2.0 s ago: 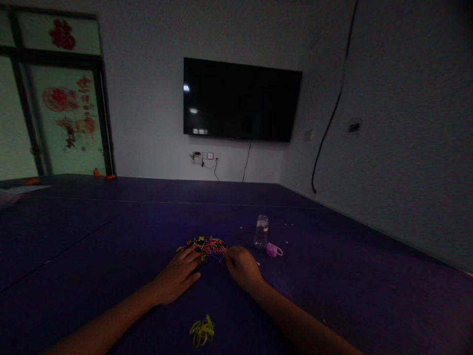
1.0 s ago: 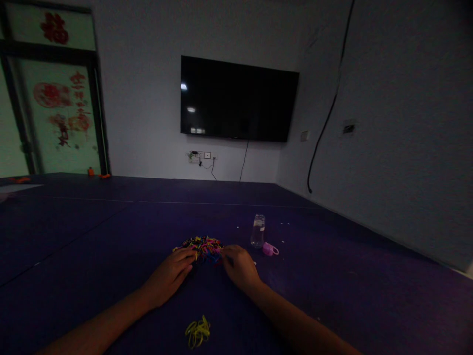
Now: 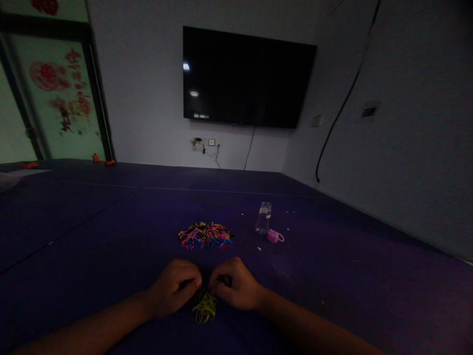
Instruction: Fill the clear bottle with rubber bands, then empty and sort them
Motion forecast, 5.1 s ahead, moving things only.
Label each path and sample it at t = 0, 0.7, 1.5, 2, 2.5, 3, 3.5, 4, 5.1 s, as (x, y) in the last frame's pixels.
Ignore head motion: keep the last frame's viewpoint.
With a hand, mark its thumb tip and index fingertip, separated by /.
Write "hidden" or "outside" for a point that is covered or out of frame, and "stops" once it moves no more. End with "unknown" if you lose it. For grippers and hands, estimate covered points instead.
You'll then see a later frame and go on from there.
left hand: (203, 279)/(197, 296) (200, 255)/(206, 242) (200, 256)/(205, 245) (199, 256)/(204, 246) (198, 256)/(203, 245) (198, 256)/(202, 246) (198, 255)/(203, 243) (205, 261)/(208, 271) (196, 255)/(200, 248)
right hand: (217, 288)/(209, 295) (203, 299)/(196, 302) (226, 244)/(221, 244) (227, 244)/(222, 247) (226, 245)/(218, 246) (228, 246)/(221, 249) (228, 248)/(218, 247) (228, 248)/(221, 252) (222, 251)/(216, 240)

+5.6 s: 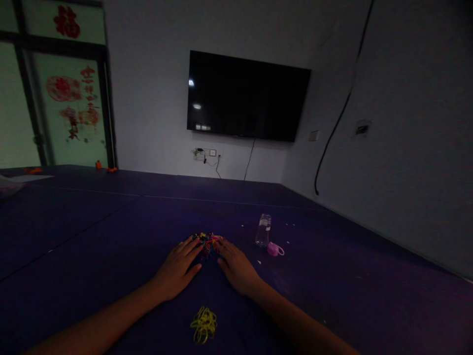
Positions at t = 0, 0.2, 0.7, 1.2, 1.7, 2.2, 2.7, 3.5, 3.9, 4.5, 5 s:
left hand: (199, 266)/(204, 248) (203, 264)/(209, 248) (201, 252)/(204, 242) (201, 259)/(209, 249) (203, 262)/(211, 253) (204, 262)/(209, 256) (204, 265)/(213, 258) (202, 261)/(207, 257) (201, 262)/(207, 257) (201, 261)/(207, 257) (199, 261)/(212, 251)
right hand: (219, 261)/(213, 244) (213, 254)/(208, 240) (212, 250)/(206, 250) (224, 251)/(213, 247) (221, 253)/(208, 253) (230, 248)/(224, 251) (233, 247)/(225, 248) (226, 256)/(215, 253) (224, 257)/(211, 251) (221, 258)/(210, 250) (221, 258)/(206, 247)

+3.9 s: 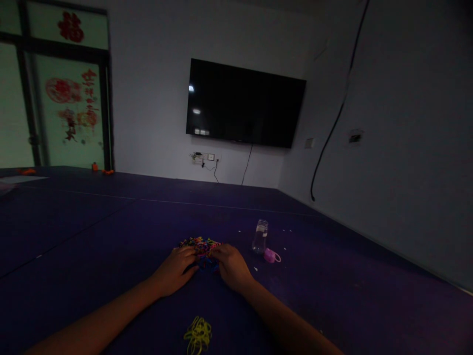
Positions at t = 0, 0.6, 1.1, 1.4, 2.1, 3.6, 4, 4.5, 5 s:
left hand: (197, 269)/(203, 263) (197, 269)/(202, 264) (195, 268)/(208, 257) (194, 269)/(207, 258) (193, 267)/(204, 253) (196, 269)/(205, 267) (194, 268)/(203, 265) stops
right hand: (221, 264)/(207, 257) (218, 265)/(207, 256) (217, 265)/(203, 254) (217, 266)/(202, 254) (218, 266)/(203, 253) (217, 263)/(207, 258) (218, 263)/(207, 258) (218, 265)/(208, 261) (218, 267)/(207, 267)

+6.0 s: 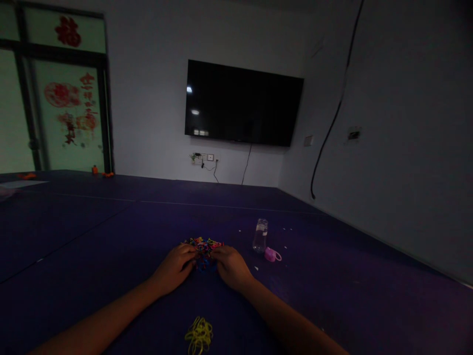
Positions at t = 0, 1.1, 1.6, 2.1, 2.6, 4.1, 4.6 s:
left hand: (194, 262)/(202, 260) (194, 265)/(202, 263) (194, 264)/(203, 261) (194, 263)/(202, 261) (193, 263)/(202, 260) (192, 265)/(208, 258) (200, 294)/(200, 301)
right hand: (219, 264)/(207, 261) (217, 266)/(205, 262) (221, 258)/(207, 256) (221, 263)/(207, 263) (221, 265)/(209, 264) (222, 253)/(212, 250) (210, 286)/(205, 297)

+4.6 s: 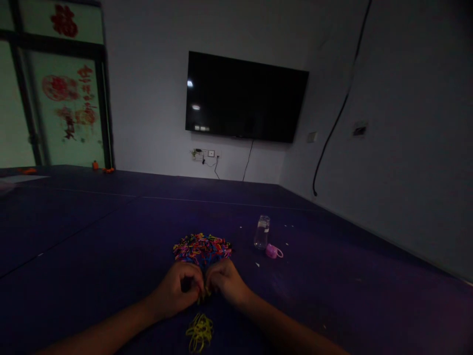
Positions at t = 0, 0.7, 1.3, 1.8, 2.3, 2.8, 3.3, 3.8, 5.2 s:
yellow rubber band: (202, 295) (200, 307) hidden hidden hidden hidden hidden hidden hidden
left hand: (201, 290)/(202, 297) (206, 299)/(208, 294) (196, 265)/(201, 267) (189, 264)/(200, 258) (188, 260)/(200, 257) (190, 260)/(201, 251) (190, 260)/(202, 249) (192, 264)/(203, 257) (191, 265)/(206, 256)
right hand: (211, 282)/(207, 293) (216, 273)/(209, 283) (226, 253)/(217, 247) (222, 261)/(210, 256) (213, 263)/(201, 258) (206, 273)/(197, 260) (205, 272)/(197, 257) (207, 267)/(200, 260) (207, 266)/(201, 257)

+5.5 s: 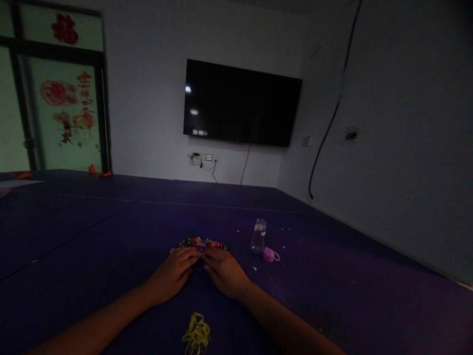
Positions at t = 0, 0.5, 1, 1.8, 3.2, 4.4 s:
left hand: (189, 269)/(204, 260) (190, 268)/(203, 261) (184, 259)/(197, 254) (187, 258)/(192, 260) (191, 264)/(188, 267) (189, 263)/(195, 260)
right hand: (206, 268)/(199, 260) (211, 259)/(205, 262) (214, 261)/(214, 264) (201, 276)/(193, 266) stops

